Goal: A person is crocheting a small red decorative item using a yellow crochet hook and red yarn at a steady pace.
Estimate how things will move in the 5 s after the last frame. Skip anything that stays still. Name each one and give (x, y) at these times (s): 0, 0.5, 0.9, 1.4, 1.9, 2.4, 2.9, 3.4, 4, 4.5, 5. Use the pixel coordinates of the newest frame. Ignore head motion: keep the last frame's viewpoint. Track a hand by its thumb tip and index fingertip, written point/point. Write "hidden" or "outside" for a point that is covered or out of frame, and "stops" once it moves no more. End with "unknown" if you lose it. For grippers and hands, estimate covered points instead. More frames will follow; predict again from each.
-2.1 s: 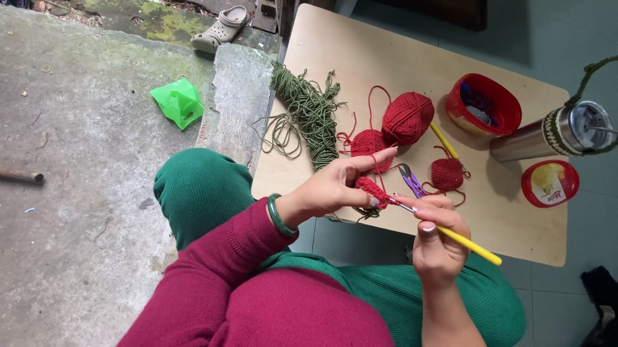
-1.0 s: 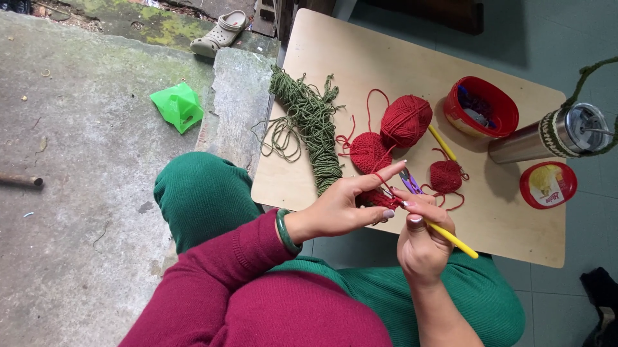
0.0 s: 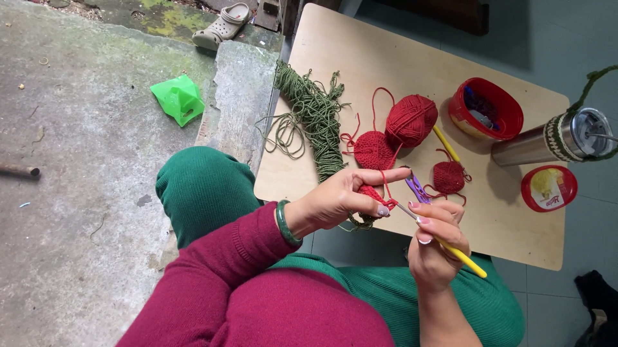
yellow crochet hook: (446, 245) (452, 240) (451, 232) (452, 234) (449, 238) (456, 235) (450, 243) (457, 232) (457, 237) (452, 243) (455, 235)
left hand: (385, 212)/(409, 172) (377, 217)/(412, 192) (385, 218)/(413, 185) (373, 216)/(410, 194) (365, 209)/(407, 193) (377, 215)/(410, 199) (394, 218)/(413, 180) (393, 217)/(411, 171) (386, 219)/(412, 179) (367, 211)/(409, 192) (371, 215)/(409, 198)
right hand: (422, 228)/(420, 228) (428, 230)/(424, 228) (437, 227)/(428, 219) (432, 230)/(424, 221) (423, 229)/(417, 225) (432, 226)/(425, 220) (424, 228)/(421, 220) (433, 221)/(431, 215) (429, 228)/(427, 223) (423, 227)/(417, 231) (428, 227)/(424, 225)

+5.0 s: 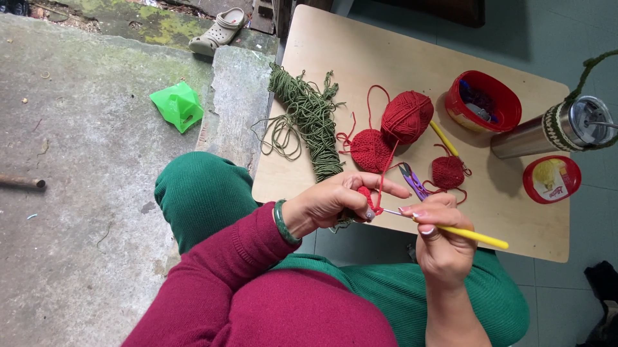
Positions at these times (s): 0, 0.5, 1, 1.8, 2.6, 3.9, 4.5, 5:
yellow crochet hook: (449, 229) (453, 217) (437, 217) (440, 207) (443, 214) (457, 220) (424, 260) (452, 222)
red and green crochet piece: (364, 201) (366, 203) (380, 201) (382, 206) (397, 213) (373, 206) (384, 228) (372, 203)
left hand: (366, 212)/(404, 194) (370, 219)/(407, 204) (400, 218)/(404, 161) (388, 212)/(401, 160) (395, 216)/(405, 172) (381, 203)/(401, 172) (382, 221)/(409, 179) (376, 204)/(404, 171)
right hand: (422, 222)/(418, 220) (436, 213)/(427, 211) (420, 206)/(413, 199) (427, 199)/(418, 193) (434, 207)/(429, 204) (433, 217)/(421, 216) (389, 242)/(393, 237) (439, 222)/(427, 217)

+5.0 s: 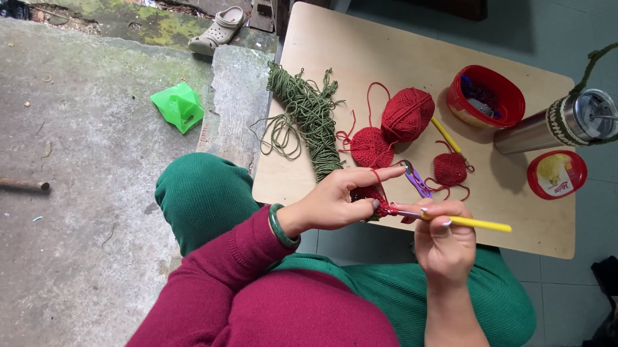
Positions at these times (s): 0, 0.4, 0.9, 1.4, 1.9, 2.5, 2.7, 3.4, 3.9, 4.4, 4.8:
yellow crochet hook: (453, 220) (443, 225) (432, 253) (448, 240) (458, 232) (455, 216) (455, 219) (454, 222) (451, 223) (438, 219) (436, 218)
red and green crochet piece: (372, 201) (377, 208) (385, 220) (374, 199) (364, 205) (368, 211) (368, 212) (369, 216) (367, 216) (368, 219) (376, 204)
left hand: (376, 202)/(403, 169) (388, 219)/(407, 188) (390, 228)/(415, 184) (386, 210)/(401, 168) (382, 221)/(405, 178) (387, 213)/(393, 210) (388, 204)/(383, 210) (388, 202)/(382, 212) (389, 201)/(379, 212) (387, 203)/(377, 213) (391, 211)/(398, 182)
right hand: (440, 220)/(427, 214) (426, 223)/(421, 214) (414, 232)/(411, 231) (422, 229)/(420, 224) (441, 230)/(433, 222) (447, 215)/(437, 210) (442, 217)/(432, 212) (439, 219)/(431, 214) (436, 221)/(427, 215) (426, 220)/(416, 215) (426, 220)/(420, 206)

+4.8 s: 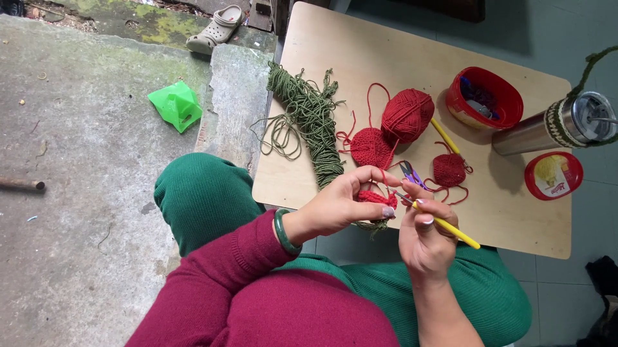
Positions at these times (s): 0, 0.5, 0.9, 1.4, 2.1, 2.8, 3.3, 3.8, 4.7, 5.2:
yellow crochet hook: (436, 220) (425, 220) (446, 216) (441, 205) (452, 219) (443, 232) (432, 244) (450, 213) (405, 246) (445, 243)
red and green crochet piece: (377, 205) (376, 198) (403, 213) (396, 204) (381, 205) (377, 195) (382, 217) (382, 201) (380, 207) (369, 211)
left hand: (392, 213)/(398, 183) (392, 204)/(404, 167) (400, 210)/(411, 179) (390, 199)/(399, 180) (383, 192)/(388, 181) (384, 196)/(389, 172) (380, 214)/(397, 176) (383, 204)/(400, 170) (393, 213)/(403, 174) (377, 216)/(401, 189)
right hand: (427, 221)/(420, 207) (403, 210)/(400, 200) (435, 207)/(425, 199) (443, 203)/(432, 196) (436, 215)/(420, 211) (410, 213)/(403, 205) (402, 229)/(396, 219) (445, 213)/(426, 206) (388, 224)/(385, 225) (423, 235)/(419, 231)

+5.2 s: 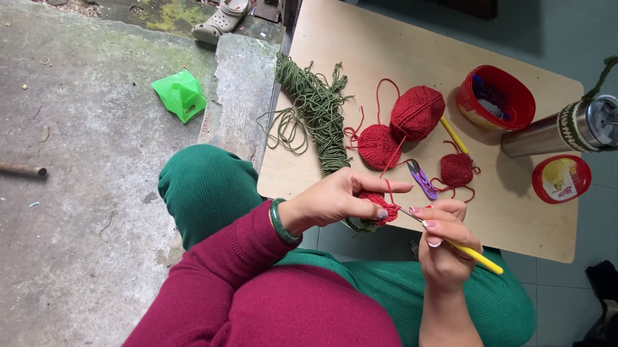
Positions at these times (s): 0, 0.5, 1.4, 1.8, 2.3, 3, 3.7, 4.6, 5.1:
yellow crochet hook: (453, 243) (456, 214) (453, 216) (457, 205) (461, 217) (412, 251) (449, 215) (429, 230) (449, 237)
red and green crochet piece: (376, 208) (383, 215) (401, 212) (388, 207) (383, 204) (388, 214) (387, 201) (395, 197) (391, 211)
left hand: (385, 214)/(410, 187) (389, 221)/(407, 204) (404, 211)/(413, 184) (392, 204)/(406, 184) (389, 201)/(406, 182) (394, 225)/(416, 189) (396, 215)/(412, 179) (406, 202)/(413, 171) (398, 217)/(407, 166)
right hand: (431, 234)/(427, 230) (458, 215)/(438, 211) (440, 208)/(427, 204) (453, 203)/(434, 201) (433, 209)/(425, 208) (391, 226)/(388, 232) (441, 216)/(430, 205) (411, 208)/(404, 206) (428, 229)/(420, 218)

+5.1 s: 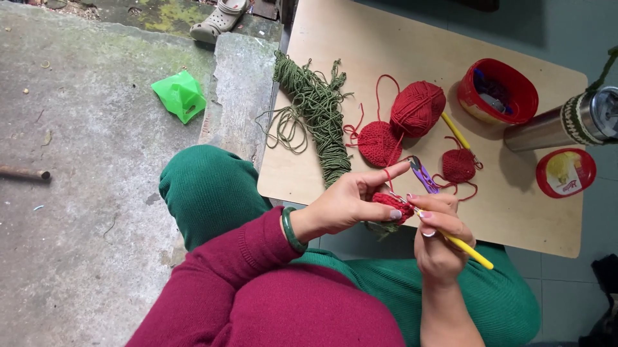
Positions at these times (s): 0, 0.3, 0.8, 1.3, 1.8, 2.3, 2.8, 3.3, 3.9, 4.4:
yellow crochet hook: (448, 236) (463, 236) (459, 216) (455, 194) (461, 192) (449, 192) (447, 190) (449, 188) (477, 181) (509, 170)
red and green crochet piece: (390, 210) (385, 203) (389, 208) (410, 192) (412, 188) (403, 186) (399, 196) (401, 192) (424, 182) (449, 167)
left hand: (397, 216)/(406, 165) (388, 213)/(405, 166) (393, 221)/(417, 178) (398, 214)/(405, 166) (399, 206)/(404, 170) (404, 193)/(408, 156) (402, 208)/(411, 163) (403, 208)/(411, 158) (406, 207)/(420, 156) (454, 177)/(475, 108)
right hand: (427, 229)/(419, 218) (448, 235)/(437, 222) (460, 218)/(442, 214) (454, 188)/(443, 179) (459, 185)/(448, 176) (445, 185)/(436, 177) (440, 185)/(432, 178) (444, 181)/(434, 174) (474, 176)/(460, 167) (503, 165)/(493, 158)

